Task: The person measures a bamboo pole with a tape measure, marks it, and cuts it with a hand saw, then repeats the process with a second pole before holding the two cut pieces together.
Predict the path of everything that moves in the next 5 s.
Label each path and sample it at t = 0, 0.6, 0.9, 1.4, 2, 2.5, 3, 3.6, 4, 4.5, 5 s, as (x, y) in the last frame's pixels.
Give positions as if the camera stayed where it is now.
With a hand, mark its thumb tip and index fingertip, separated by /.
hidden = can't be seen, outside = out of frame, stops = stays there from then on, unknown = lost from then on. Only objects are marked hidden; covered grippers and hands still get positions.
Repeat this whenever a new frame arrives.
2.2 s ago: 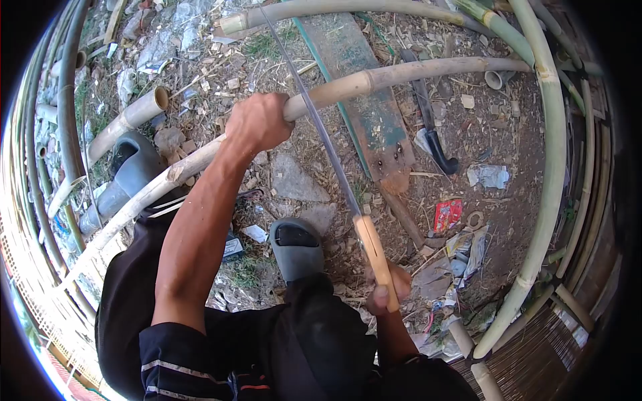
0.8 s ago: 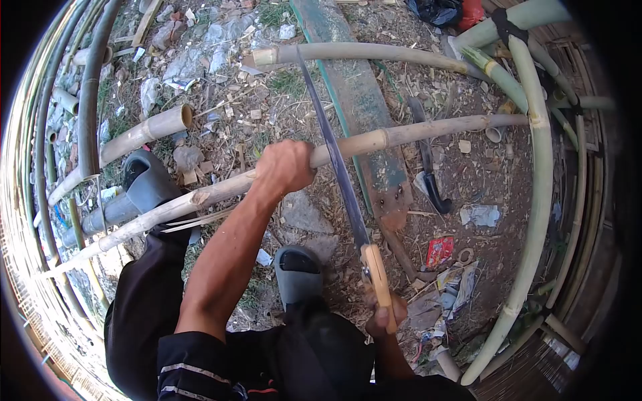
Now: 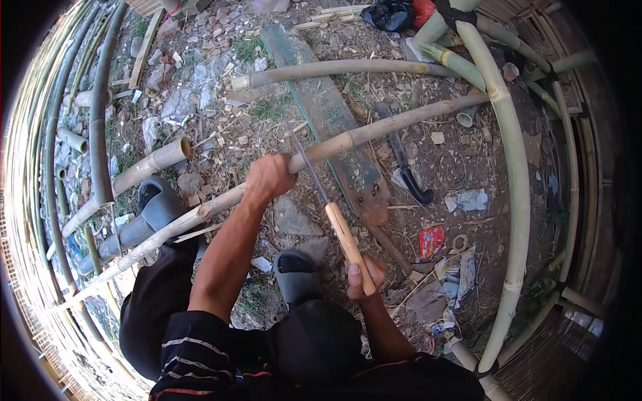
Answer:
hand saw with blue blade and wooden handle: (321, 190) (320, 182) (329, 206) (335, 216) (330, 203) (329, 192) (329, 188) (317, 165) (319, 173) (311, 170) (309, 165)
left hand: (293, 171)/(288, 163) (293, 169)/(285, 163) (291, 166)/(286, 159) (295, 177)/(291, 169) (300, 175)/(293, 170) (300, 179)/(295, 172) (301, 179)/(297, 171) (296, 174)/(293, 167) (298, 177)/(294, 170) (289, 181)/(287, 174) (292, 185)/(292, 178)
right hand: (350, 257)/(349, 258) (348, 252)/(350, 258) (365, 281)/(362, 275) (370, 296)/(365, 289) (360, 281)/(359, 276) (356, 267)/(354, 265) (358, 262)/(356, 259) (344, 240)/(349, 249) (346, 250)/(347, 252) (336, 249)/(337, 246) (332, 242)/(335, 241)

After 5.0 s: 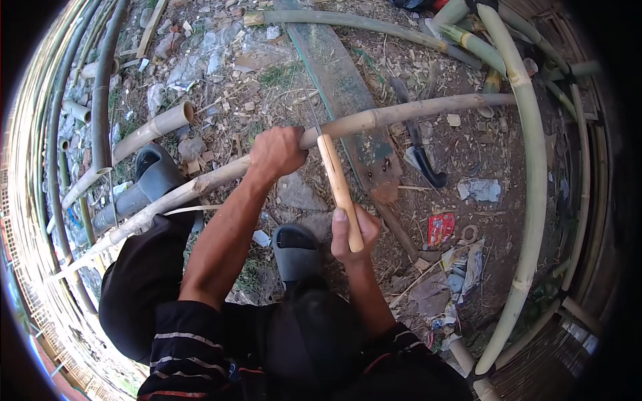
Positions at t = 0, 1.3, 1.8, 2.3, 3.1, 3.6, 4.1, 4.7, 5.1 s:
hand saw with blue blade and wooden handle: (317, 125) (333, 181) (318, 160) (319, 174) (315, 147) (316, 138) (326, 199) (333, 193) (316, 169)
long pale bamboo pole: (204, 183) (197, 177) (187, 176) (184, 171) (157, 197) (178, 177) (217, 67) (104, 171) (122, 147)
left hand: (298, 150)/(298, 144) (295, 147)/(292, 139) (290, 147)/(285, 138) (288, 138)/(281, 130) (263, 175)/(253, 170) (242, 145)/(240, 133) (211, 91)/(197, 91) (136, 149)/(132, 129) (145, 176)/(142, 169)
right hand: (337, 212)/(340, 213) (367, 273)/(363, 267) (356, 252)/(352, 249) (358, 270)/(353, 261) (381, 246)/(371, 236) (372, 237)/(364, 233) (386, 289)/(381, 290) (392, 265)/(391, 254) (280, 115)/(295, 101)

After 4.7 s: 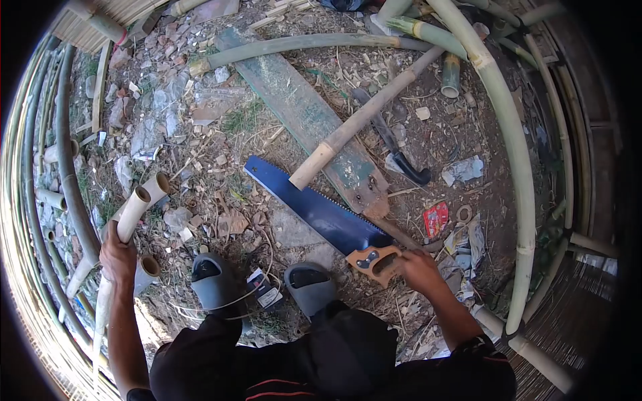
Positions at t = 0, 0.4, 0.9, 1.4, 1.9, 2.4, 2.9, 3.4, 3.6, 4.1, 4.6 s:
hand saw with blue blade and wooden handle: (326, 218) (313, 207) stops
long pale bamboo pole: (108, 281) (130, 263) (117, 261) (126, 280) stops
short tan bamboo length: (366, 113) (366, 113) (366, 113) (339, 98) (291, 48) (294, 59) (290, 131) (257, 117) (230, 72) (193, 47) (141, 97)
short gray-green bamboo length: (311, 40) (311, 40) (311, 40) (311, 40) (311, 40) (308, 50) (287, 118) (243, 104) (217, 61) (179, 39) (129, 97)
left hand: (125, 238)/(115, 220) (146, 267)/(140, 259) (116, 252)/(110, 248) (126, 214)/(104, 188) (105, 229)/(92, 210) (129, 204)/(116, 181) (201, 228)/(168, 167) (194, 242)/(164, 208) (181, 194)/(147, 163) (150, 131)/(135, 94) (170, 129)/(157, 105)
right hand: (402, 271)/(398, 262) (259, 174)/(269, 155) (251, 125)/(265, 108) (325, 86)/(345, 96) (263, 74)/(271, 27) (272, 87)/(268, 48) (255, 175)/(232, 149) (220, 187)/(192, 177) (198, 133)/(173, 131) (189, 90)/(166, 68) (314, 153)/(342, 116)

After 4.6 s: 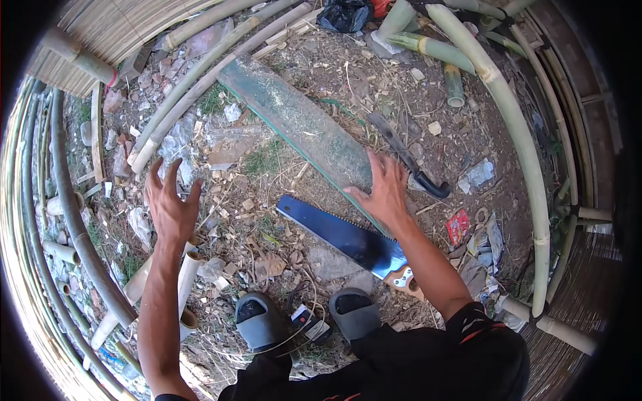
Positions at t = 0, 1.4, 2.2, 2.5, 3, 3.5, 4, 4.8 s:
long dark bamboo pole: (68, 200) (68, 200) (68, 200) (68, 200) (71, 210) (71, 222) (83, 214) (94, 181)
left hand: (195, 183)/(176, 158) (303, 318)/(291, 309) (230, 255)/(212, 244) (210, 249)/(185, 241) (133, 294)/(103, 302) (107, 308)/(119, 293) (129, 287)/(134, 284) (133, 237)/(128, 238)

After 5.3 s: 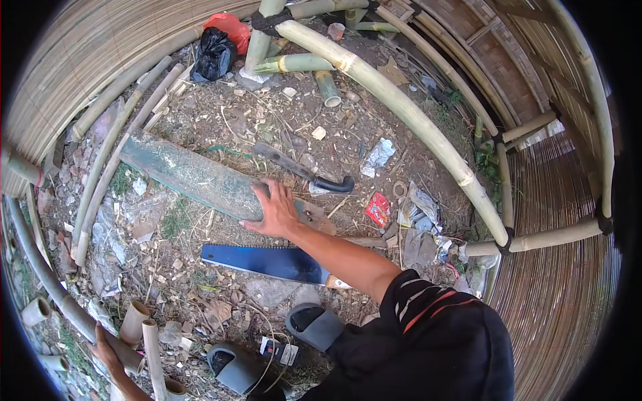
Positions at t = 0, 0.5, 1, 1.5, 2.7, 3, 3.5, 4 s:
long dark bamboo pole: (50, 283) (53, 282) (53, 282) (54, 283) (56, 290) (63, 301) (87, 326) (116, 349)

